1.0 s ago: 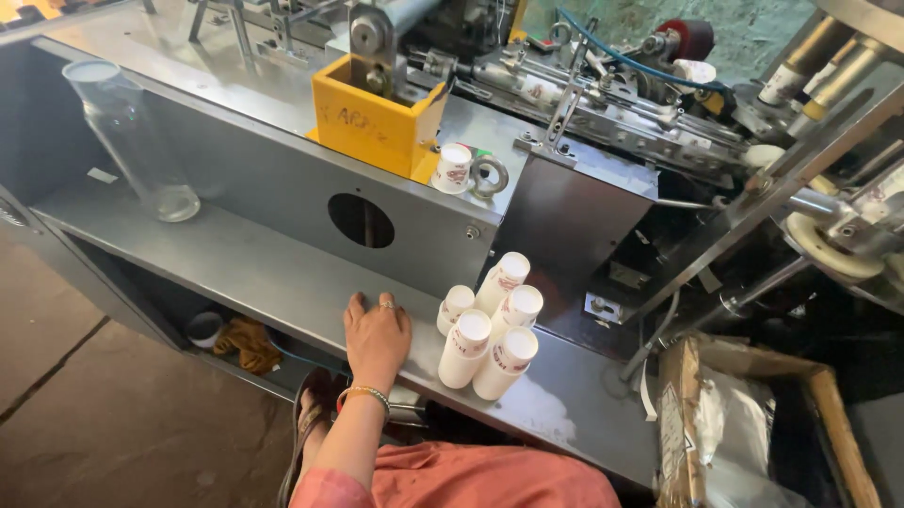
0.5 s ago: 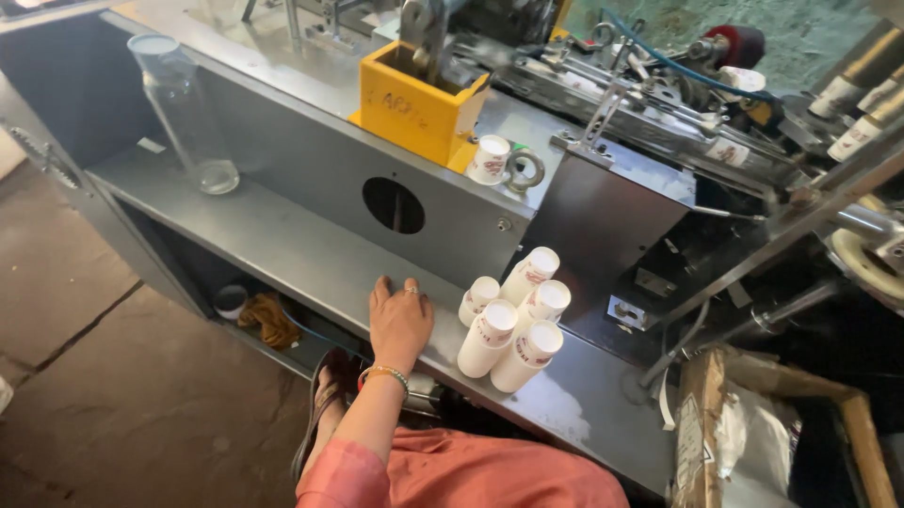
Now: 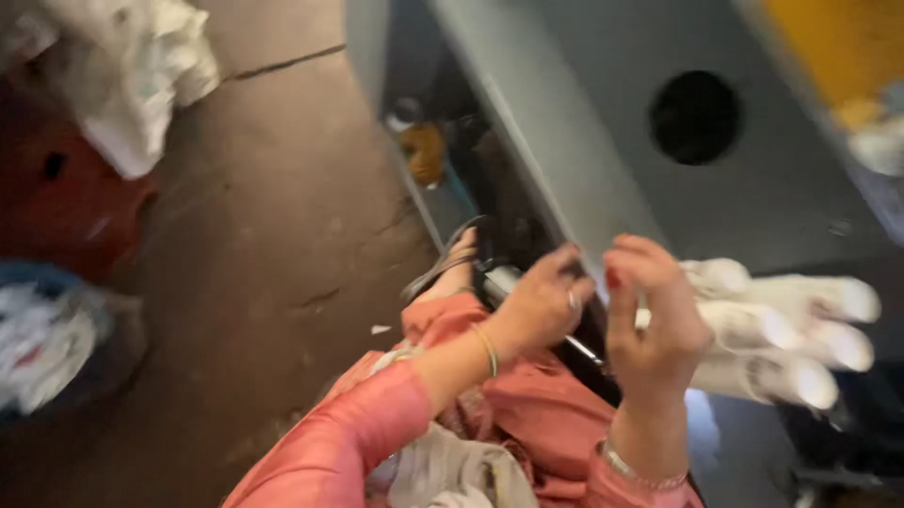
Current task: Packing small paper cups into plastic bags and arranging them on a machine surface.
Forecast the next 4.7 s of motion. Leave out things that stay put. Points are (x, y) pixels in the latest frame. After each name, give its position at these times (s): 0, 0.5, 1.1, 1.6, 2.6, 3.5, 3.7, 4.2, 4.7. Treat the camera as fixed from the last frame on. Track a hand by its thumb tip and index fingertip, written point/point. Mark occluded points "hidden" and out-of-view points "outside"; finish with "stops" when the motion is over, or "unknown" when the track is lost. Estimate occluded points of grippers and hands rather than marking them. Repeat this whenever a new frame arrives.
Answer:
left hand: (576, 304)/(574, 292) (520, 352)/(516, 345) (502, 356)/(503, 345) (522, 374)/(524, 355) (531, 353)/(516, 339) (523, 363)/(512, 351) (522, 351)/(511, 341) (517, 338)/(505, 330) (513, 336)/(494, 330)
right hand: (613, 261)/(616, 253) (538, 270)/(565, 241) (546, 304)/(575, 258) (515, 403)/(538, 364) (540, 378)/(547, 384) (536, 384)/(541, 389) (539, 386)/(537, 391) (535, 372)/(532, 380) (530, 364)/(530, 371)

